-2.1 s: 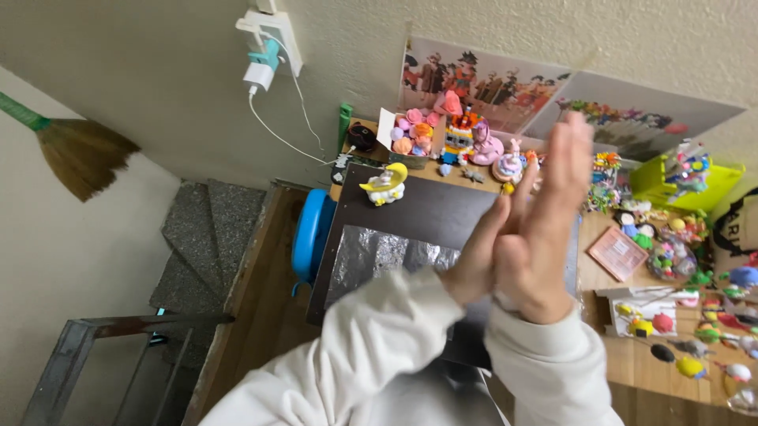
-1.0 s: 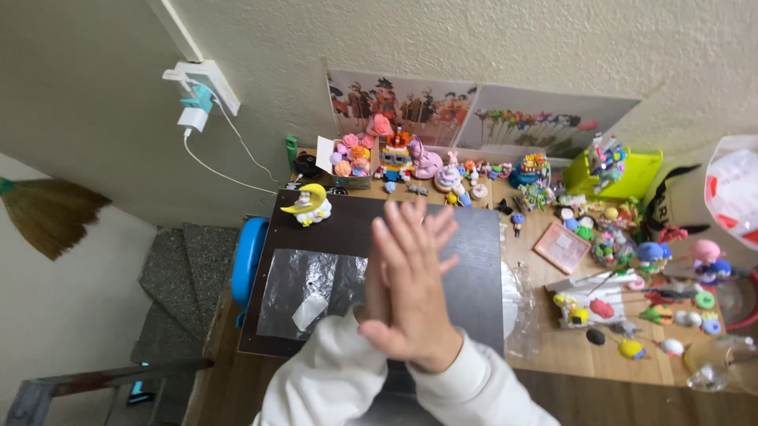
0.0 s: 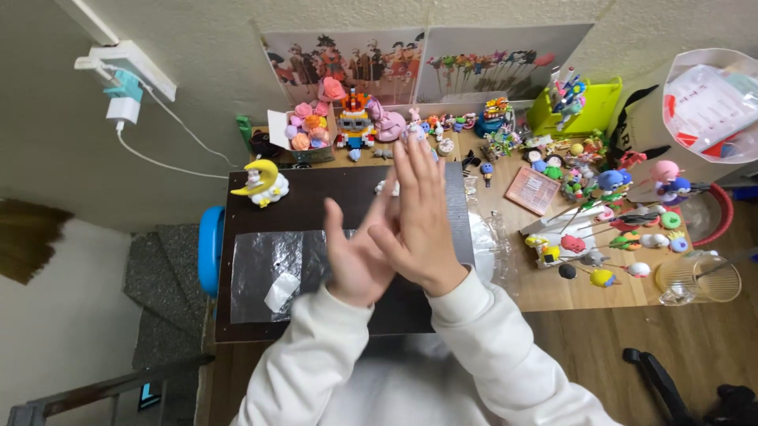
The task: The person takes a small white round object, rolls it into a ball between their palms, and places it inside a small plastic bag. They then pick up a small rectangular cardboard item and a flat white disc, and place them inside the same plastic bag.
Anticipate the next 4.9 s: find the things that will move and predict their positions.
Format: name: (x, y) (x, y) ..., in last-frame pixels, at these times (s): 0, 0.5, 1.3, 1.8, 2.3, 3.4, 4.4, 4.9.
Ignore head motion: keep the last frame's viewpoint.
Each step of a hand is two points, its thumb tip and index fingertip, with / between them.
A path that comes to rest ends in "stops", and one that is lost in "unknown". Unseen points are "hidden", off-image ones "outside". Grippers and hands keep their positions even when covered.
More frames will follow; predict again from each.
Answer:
left hand: (330, 202)/(395, 172) (308, 200)/(375, 156) (317, 187)/(377, 143) (348, 196)/(404, 165) (363, 204)/(398, 170) (325, 196)/(372, 160) (338, 215)/(392, 195) (416, 254)/(433, 219)
right hand: (358, 238)/(386, 153) (339, 268)/(351, 178) (340, 278)/(354, 186) (342, 316)/(346, 207) (355, 281)/(360, 165) (317, 325)/(321, 217) (333, 264)/(354, 173) (429, 254)/(447, 184)

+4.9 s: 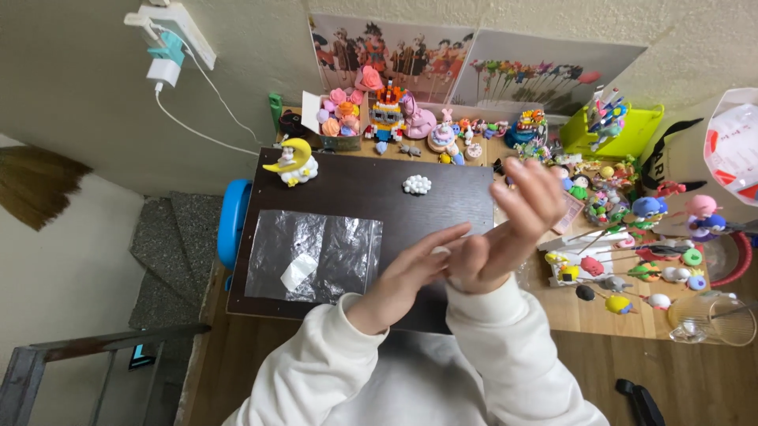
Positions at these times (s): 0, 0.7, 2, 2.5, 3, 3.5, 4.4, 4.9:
small white clay ball: hidden (425, 252) (434, 259) (428, 268) (448, 273) (413, 259) stops
clear plastic zip bag with barcode label: (315, 257) (315, 257) (315, 257) (315, 257) (352, 272) (382, 268) (407, 260) (417, 266)
left hand: (444, 254)/(464, 222) (437, 271)/(418, 209) (437, 273)/(423, 223) (422, 281)/(416, 233) (401, 330)/(375, 263) (369, 300)/(328, 247) (397, 292)/(377, 242) (398, 284)/(402, 250)
right hand: (469, 255)/(495, 187) (423, 264)/(413, 242) (448, 252)/(415, 262) (445, 261)/(415, 259) (451, 276)/(444, 274) (413, 270)/(413, 250) (407, 267)/(408, 252) (409, 267)/(406, 250)

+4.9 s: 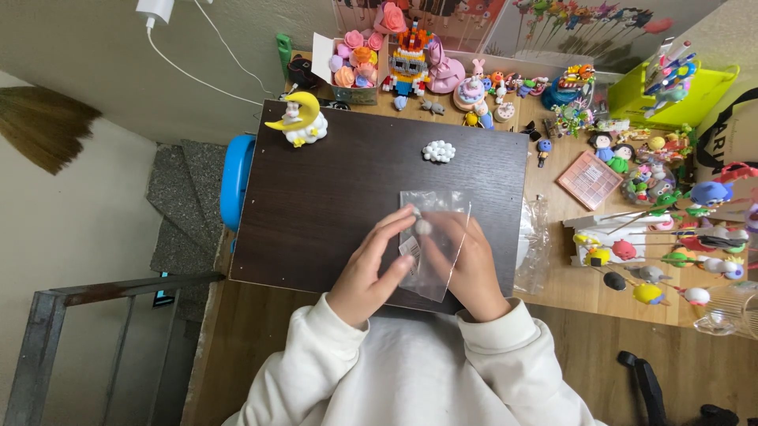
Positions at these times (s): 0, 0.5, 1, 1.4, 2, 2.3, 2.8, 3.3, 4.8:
small white clay ball: (423, 227) (447, 228) (461, 228) (452, 279) (462, 250) (427, 215) (451, 230) (411, 226) (415, 224)
clear plastic zip bag with barcode label: (434, 240) (434, 240) (413, 257) (406, 237) (410, 246) (410, 246) (410, 246) (401, 233) (404, 221)
left hand: (411, 258)/(417, 220) (405, 231)/(412, 190) (378, 273)/(373, 272) (381, 296)/(371, 294) (371, 295)/(358, 294) (371, 292)/(359, 291) (374, 292)/(360, 292) (363, 235)/(366, 239) (380, 226)/(389, 231)
right hand: (424, 237)/(422, 218) (447, 240)/(454, 220) (476, 222)/(455, 230) (451, 284)/(450, 276) (476, 238)/(456, 253) (436, 200)/(415, 226) (460, 224)/(443, 231) (416, 235)/(410, 218) (434, 231)/(434, 195)

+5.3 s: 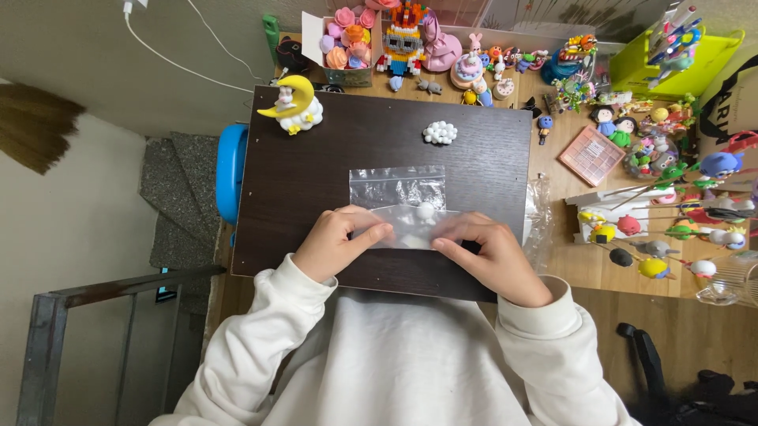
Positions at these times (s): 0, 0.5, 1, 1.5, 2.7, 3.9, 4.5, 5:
small white clay ball: (425, 211) (426, 218) (422, 214) (398, 207) (403, 220) stops
clear plastic zip bag with barcode label: (403, 213) (403, 217) (403, 209) (406, 219) (419, 212) (421, 208) (419, 214) (420, 214)
left hand: (388, 228)/(390, 235) (384, 238)/(391, 236) (363, 201)/(361, 202) (375, 203)/(367, 199) (390, 190)/(383, 189) (402, 230)/(383, 174) (402, 231)/(385, 178) (396, 239)/(389, 190)
right hand: (434, 241)/(433, 241) (431, 233)/(419, 203) (420, 220)/(419, 203) (395, 218)/(399, 201) (437, 218)/(426, 182) (437, 212)/(429, 167) (453, 214)/(444, 211) (459, 203)/(459, 182)

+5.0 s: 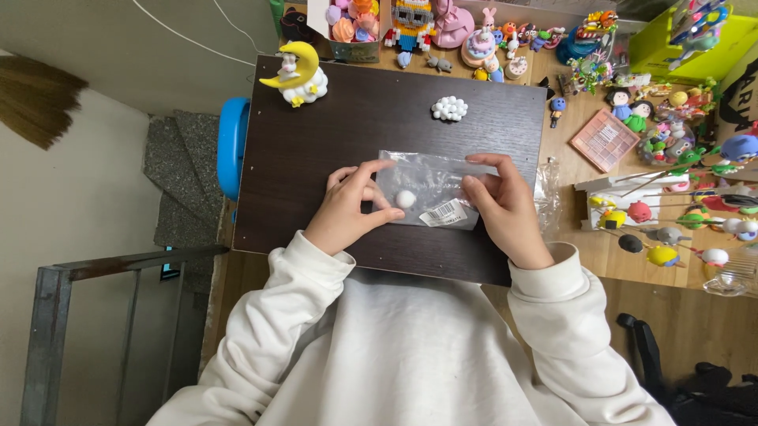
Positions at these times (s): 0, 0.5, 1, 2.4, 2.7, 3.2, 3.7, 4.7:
left hand: (401, 216)/(395, 165) (400, 217)/(390, 174) (401, 208)/(385, 191) (400, 199)/(390, 184) (406, 196)/(393, 165) (417, 203)/(426, 191) (414, 203)/(418, 192) (386, 220)/(392, 209)
right hand: (468, 180)/(468, 158) (454, 194)/(472, 152) (454, 206)/(465, 154) (459, 211)/(470, 154) (458, 209)/(465, 158) (466, 209)/(474, 165) (682, 68)/(705, 56) (598, 133)/(618, 140)

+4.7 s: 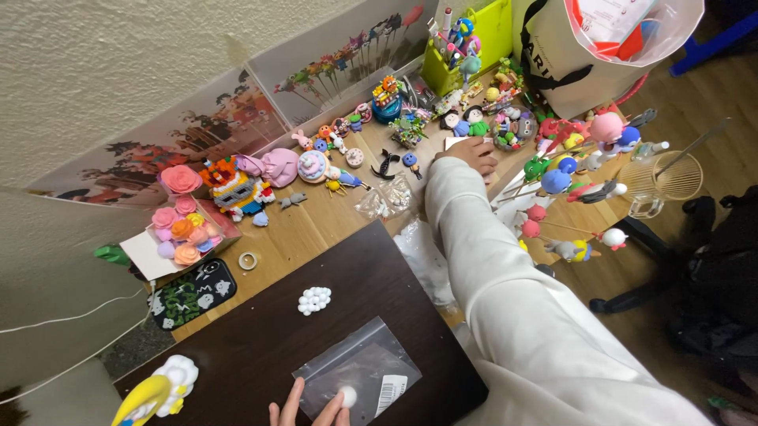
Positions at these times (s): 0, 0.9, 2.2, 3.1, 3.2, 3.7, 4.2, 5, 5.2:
flat pink rectangular case: (462, 147) (454, 138) outside (373, 393) (374, 395) (373, 394) (338, 420) (334, 411) (337, 405)
left hand: (344, 408)/(342, 396) outside/(334, 417) outside/(284, 421) outside/(284, 413) outside/(297, 422) outside/(319, 410) (341, 415)/(317, 404) outside outside/(289, 392)
right hand: (461, 149)/(480, 143) (425, 138)/(485, 136) outside outside/(335, 347) outside/(334, 353) outside/(332, 354) outside/(304, 412) outside/(306, 414) outside/(311, 409)

